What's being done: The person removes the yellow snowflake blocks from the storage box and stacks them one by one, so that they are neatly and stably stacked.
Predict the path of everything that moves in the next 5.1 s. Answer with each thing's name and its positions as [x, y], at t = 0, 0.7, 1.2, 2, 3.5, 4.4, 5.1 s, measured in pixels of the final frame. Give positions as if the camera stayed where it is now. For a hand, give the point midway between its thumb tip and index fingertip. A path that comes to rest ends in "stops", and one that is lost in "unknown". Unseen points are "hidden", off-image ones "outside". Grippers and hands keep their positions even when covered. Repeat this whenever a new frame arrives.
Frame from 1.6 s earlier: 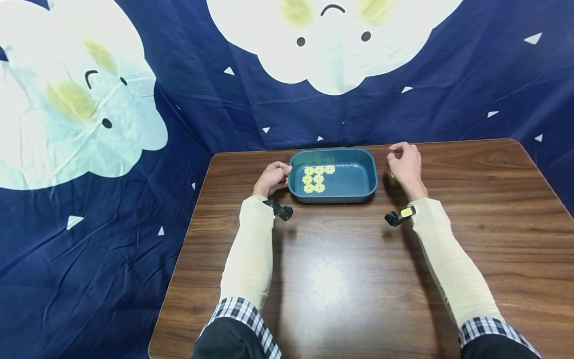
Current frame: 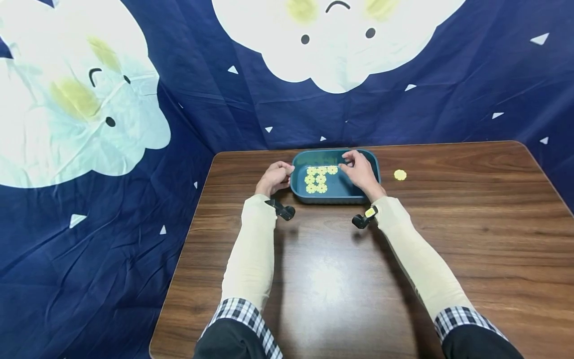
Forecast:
yellow snowflake block: [333, 170] [333, 170] [332, 171] [333, 174] [339, 158] [360, 150] [377, 151]
right hand: [335, 160] [328, 166] [326, 170] [329, 174] [337, 157] [359, 149] [376, 150]

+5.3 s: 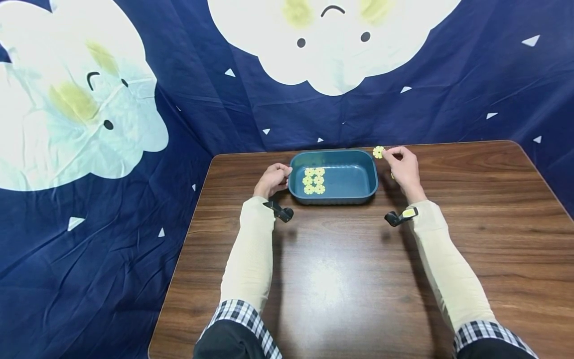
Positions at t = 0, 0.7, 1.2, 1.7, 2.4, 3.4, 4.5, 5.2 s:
yellow snowflake block: [378, 153] [396, 163] [398, 172] stops
right hand: [378, 152] [397, 162] [398, 171] [399, 172] [400, 172] [403, 166] [376, 154] [346, 156]

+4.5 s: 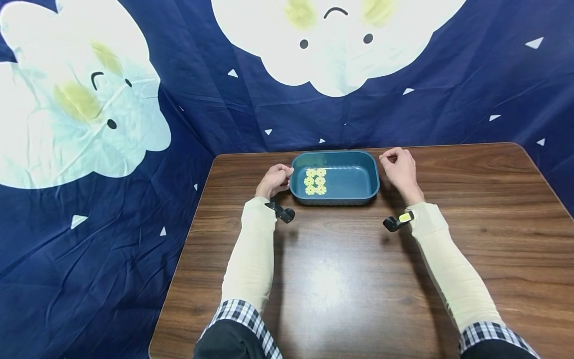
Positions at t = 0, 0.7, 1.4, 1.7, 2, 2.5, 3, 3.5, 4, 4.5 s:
yellow snowflake block: [321, 190] [321, 190] [321, 190] [321, 190] [321, 190] [321, 190] [323, 188] [323, 187] [324, 180] [331, 174]
right hand: [377, 156] [347, 157] [323, 170] [319, 178] [316, 183] [312, 191] [316, 190] [318, 188] [320, 177] [327, 172]

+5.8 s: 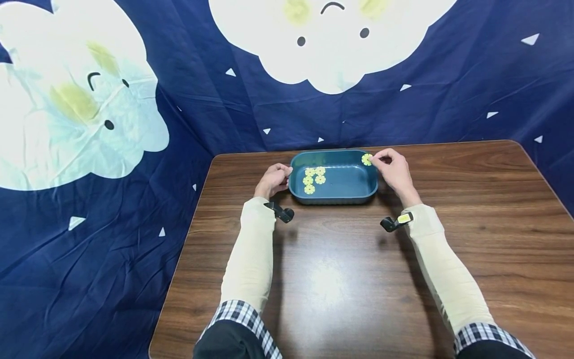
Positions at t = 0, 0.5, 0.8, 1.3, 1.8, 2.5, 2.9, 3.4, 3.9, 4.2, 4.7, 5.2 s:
yellow snowflake block: [367, 160] [381, 160] [388, 160] [398, 165] [399, 172] stops
right hand: [366, 158] [380, 159] [387, 159] [397, 164] [400, 171] [400, 170] [404, 167] [402, 160] [383, 155] [371, 153] [345, 158] [327, 167]

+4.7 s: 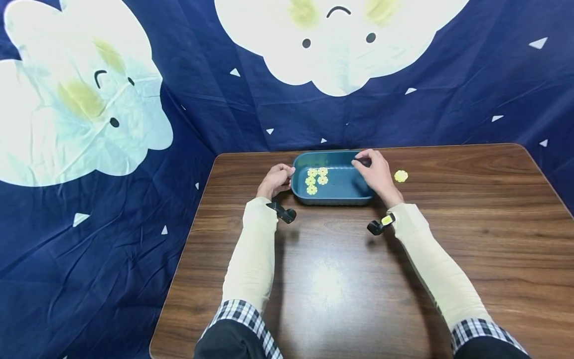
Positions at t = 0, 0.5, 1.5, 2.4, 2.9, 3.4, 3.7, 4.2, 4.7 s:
yellow snowflake block: [323, 181] [323, 181] [323, 181] [326, 182] [325, 180] [327, 173] [331, 172] [342, 166] [357, 161]
right hand: [349, 159] [330, 168] [319, 179] [320, 182] [320, 178] [323, 171] [328, 169] [340, 164] [356, 158]

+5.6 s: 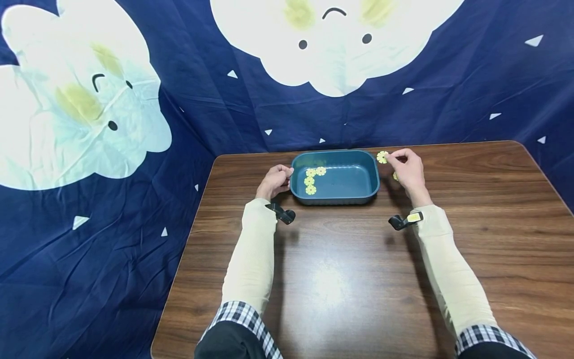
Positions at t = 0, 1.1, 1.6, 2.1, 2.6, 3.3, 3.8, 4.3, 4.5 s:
yellow snowflake block: [383, 158] [402, 171] stops
right hand: [382, 155] [402, 170] [402, 171] [405, 169] [404, 163] [373, 154] [341, 162] [317, 171] [313, 176]

